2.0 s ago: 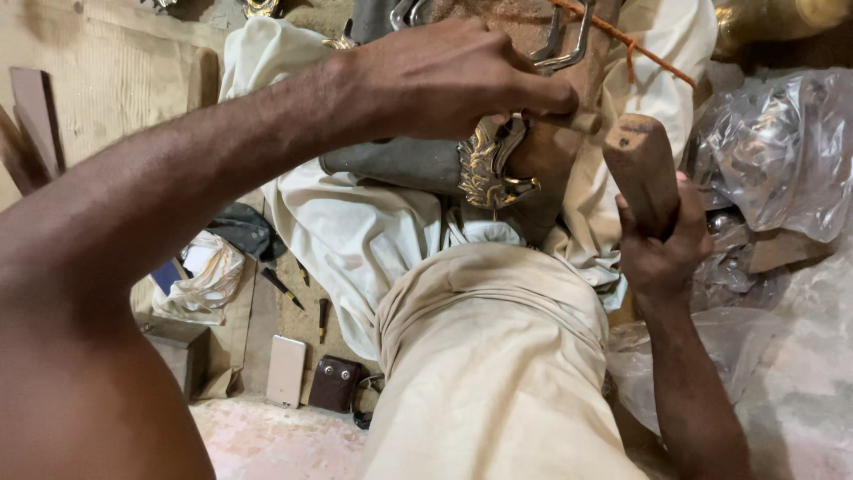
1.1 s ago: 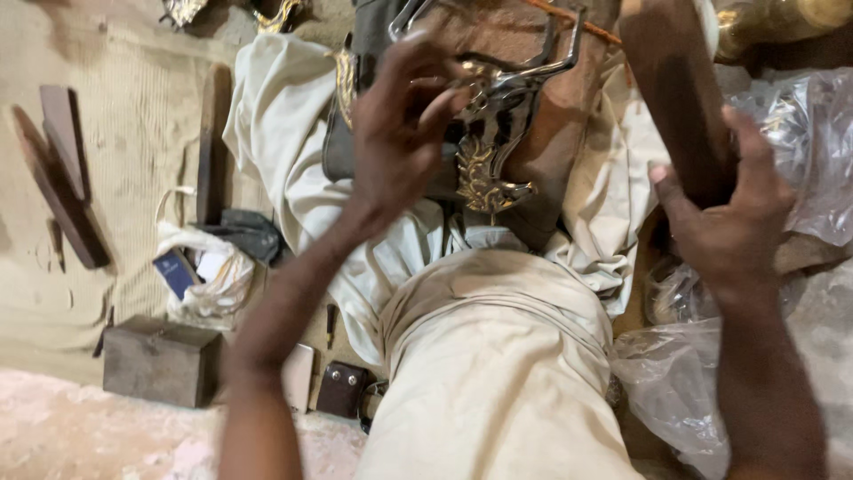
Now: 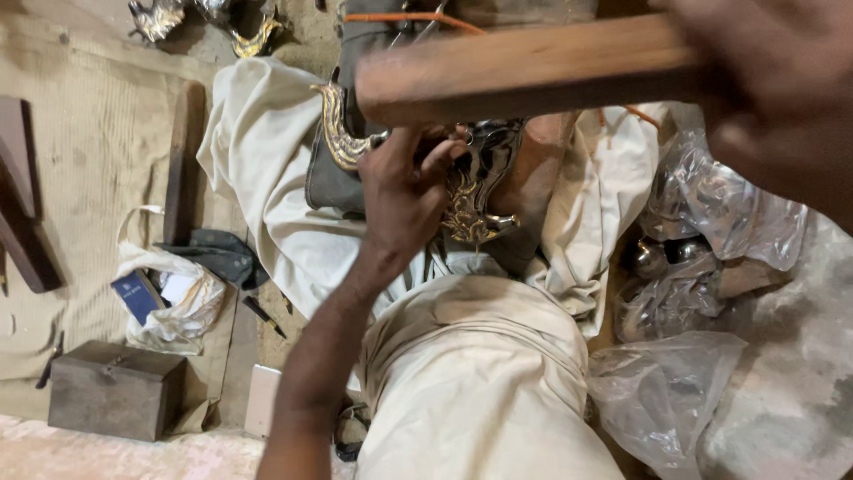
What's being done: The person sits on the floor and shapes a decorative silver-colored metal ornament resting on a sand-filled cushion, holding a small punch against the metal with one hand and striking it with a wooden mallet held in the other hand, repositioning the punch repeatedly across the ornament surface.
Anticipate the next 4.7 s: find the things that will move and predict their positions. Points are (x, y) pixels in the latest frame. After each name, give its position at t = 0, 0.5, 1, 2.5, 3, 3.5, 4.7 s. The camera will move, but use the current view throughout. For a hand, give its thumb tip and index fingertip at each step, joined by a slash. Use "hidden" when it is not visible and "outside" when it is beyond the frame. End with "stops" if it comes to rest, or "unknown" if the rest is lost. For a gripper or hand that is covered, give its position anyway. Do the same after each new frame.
wooden mallet bar: (560, 69) (692, 75) (630, 208) (570, 111) (490, 107) (521, 51) (724, 213)
small metal punch: (433, 137) (473, 124) (525, 158) hidden hidden (433, 147) (530, 165)
left hand: (452, 140)/(441, 97) (431, 157)/(471, 111) (472, 163)/(551, 149) (431, 174)/(462, 128) (442, 168)/(421, 145) (454, 148)/(431, 107) (455, 181)/(535, 150)
right hand: (693, 74)/(667, 21) (701, 146)/(709, 95) (638, 219)/(686, 195) (663, 133)/(661, 67) (612, 94)/(576, 16) (648, 22)/outside (674, 232)/(718, 202)

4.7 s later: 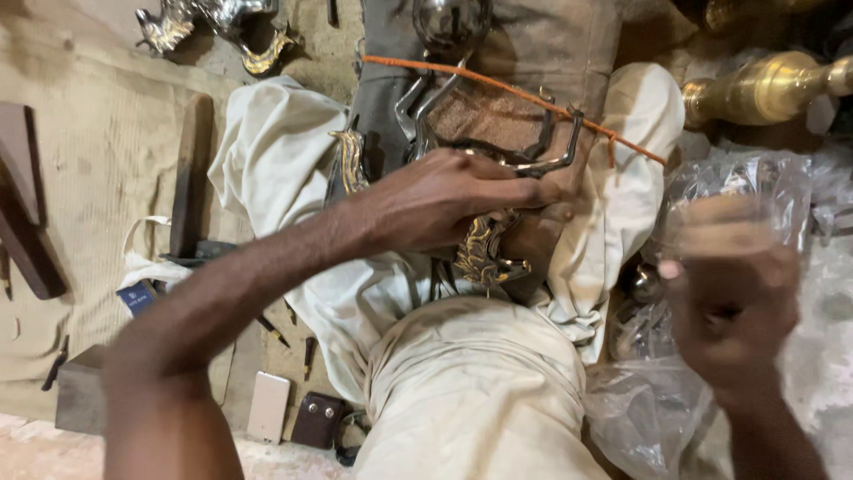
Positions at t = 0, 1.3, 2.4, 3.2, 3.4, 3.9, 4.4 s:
wooden mallet bar: (722, 253) (758, 234) (577, 76) (641, 57) (654, 105) (784, 147) (686, 210)
small metal punch: (540, 204) (550, 203) (449, 163) (479, 143) (493, 146) (537, 171) (546, 165)
left hand: (466, 213)/(546, 192) (479, 194)/(566, 198) (470, 187)/(443, 150) (472, 187)/(476, 121) (470, 191)/(489, 122) (476, 199)/(538, 153) (519, 175)/(577, 149)
right hand: (673, 267)/(717, 244) (664, 244)/(710, 218) (713, 82)/(686, 5) (754, 133)/(725, 84) (752, 146)/(728, 76) (719, 241)/(733, 217) (658, 260)/(703, 236)

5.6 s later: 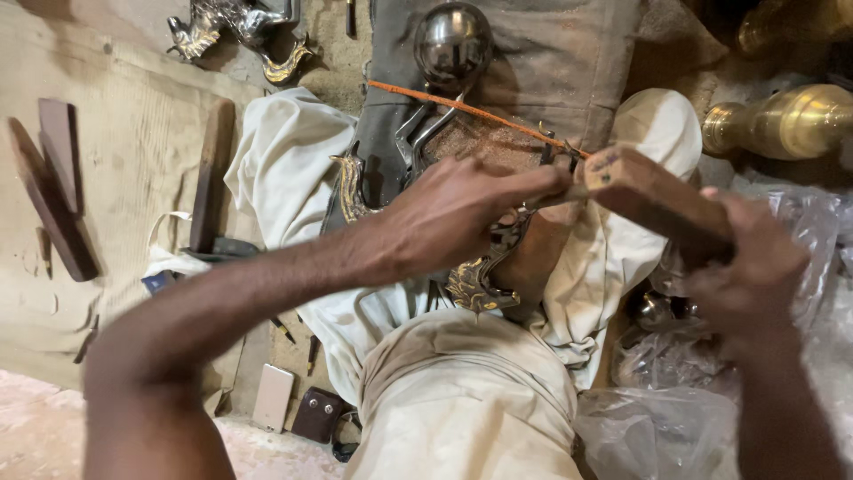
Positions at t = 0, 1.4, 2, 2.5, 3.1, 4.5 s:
wooden mallet bar: (662, 207) (589, 52) (608, 108) (653, 193) (679, 258) (665, 113)
small metal punch: (554, 199) (462, 167) (495, 151) (546, 170) (569, 237) (502, 166)
left hand: (491, 202)/(562, 187) (486, 202)/(454, 151) (483, 191)/(489, 132) (489, 183)/(560, 140) (521, 229)/(559, 220) (468, 201)/(509, 141)
right hand: (684, 227)/(719, 206) (737, 112)/(684, 14) (720, 156)/(708, 76) (621, 259)/(669, 224) (647, 280)/(699, 268) (658, 201)/(680, 142)

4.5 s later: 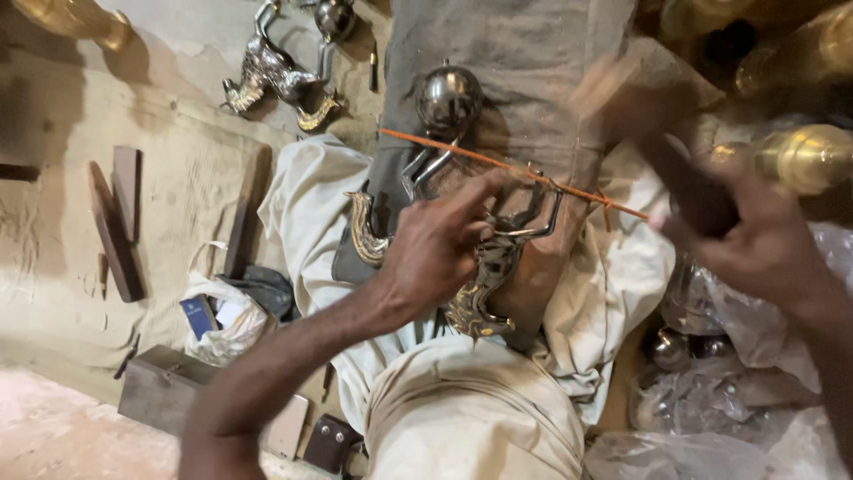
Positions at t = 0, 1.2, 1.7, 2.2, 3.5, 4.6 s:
wooden mallet bar: (664, 153) (528, 165) (661, 216) (646, 285) (632, 302) (625, 200)
small metal punch: (501, 203) (446, 230) (544, 217) (554, 235) (563, 261) (527, 196)
left hand: (472, 234)/(505, 180) (475, 239)/(449, 220) (493, 234)/(549, 198) (501, 247)/(560, 225) (512, 257)/(586, 253) (485, 228)/(521, 182)
right hand: (663, 236)/(681, 179) (665, 176)/(607, 117) (626, 291)/(662, 259) (625, 324)/(656, 307) (561, 339)/(605, 324) (656, 265)/(667, 215)

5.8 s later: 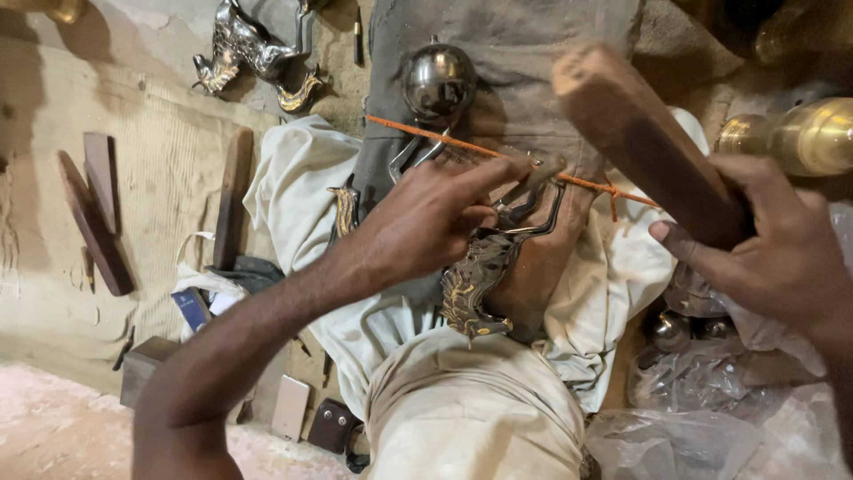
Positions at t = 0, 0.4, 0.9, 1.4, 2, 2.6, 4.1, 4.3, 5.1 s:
wooden mallet bar: (653, 149) (713, 187) (624, 298) (621, 343) (711, 279) (737, 116) (666, 194) (672, 250) (661, 331)
small metal punch: (528, 185) (534, 200) (552, 248) (540, 282) (555, 229) (521, 182) (510, 198) (532, 210) (558, 279)
left hand: (483, 219)/(521, 170) (479, 229)/(528, 186) (484, 244)/(552, 230) (485, 246)/(532, 255) (501, 232)/(542, 214) (466, 215)/(511, 176) (470, 229)/(515, 181) (473, 230)/(533, 199) (508, 255)/(546, 253)
right hand: (663, 234)/(706, 170) (655, 284)/(681, 255) (596, 345)/(631, 328) (591, 341)/(620, 326) (633, 308)/(653, 304) (687, 230)/(706, 175) (721, 250)/(744, 198) (692, 288)/(722, 268) (640, 337)/(698, 326)

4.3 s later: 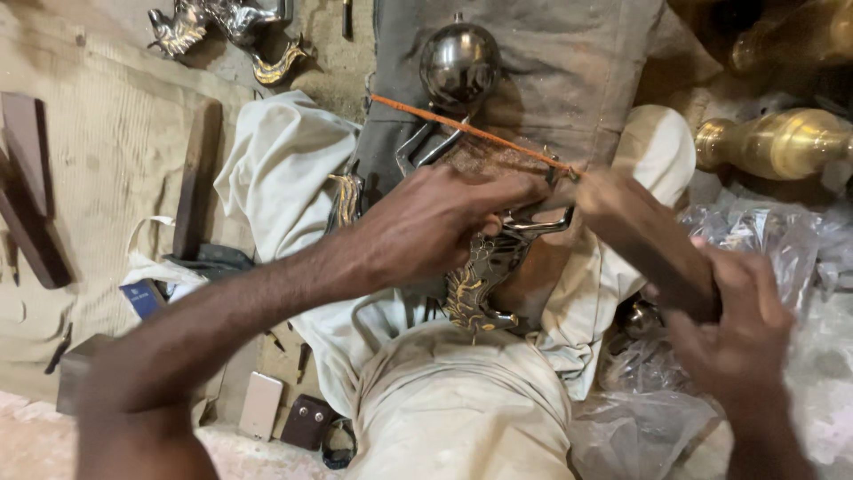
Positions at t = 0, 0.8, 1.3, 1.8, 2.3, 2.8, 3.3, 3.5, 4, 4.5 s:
wooden mallet bar: (650, 247) (635, 322) (636, 302) (702, 366) (750, 241) (621, 291) (657, 227) (648, 211) (559, 120) (523, 78)
small metal punch: (536, 205) (558, 275) (560, 273) (555, 280) (528, 193) (550, 250) (310, 149) (357, 178) (386, 170) (412, 165)
left hand: (474, 223)/(539, 195) (508, 250)/(546, 249) (503, 252)/(556, 255) (501, 247)/(537, 250) (491, 222)/(534, 182) (472, 217)/(552, 235) (350, 189)/(315, 131) (395, 207)/(360, 163) (413, 192)/(369, 142) (418, 204)/(397, 144)
right hand: (667, 283)/(695, 265) (614, 328)/(670, 318) (604, 314)/(663, 302) (608, 317)/(662, 307) (645, 280)/(691, 261) (607, 297)/(652, 271) (592, 267)/(623, 248) (596, 264)/(624, 244) (625, 161)/(636, 96) (651, 117)/(617, 31)

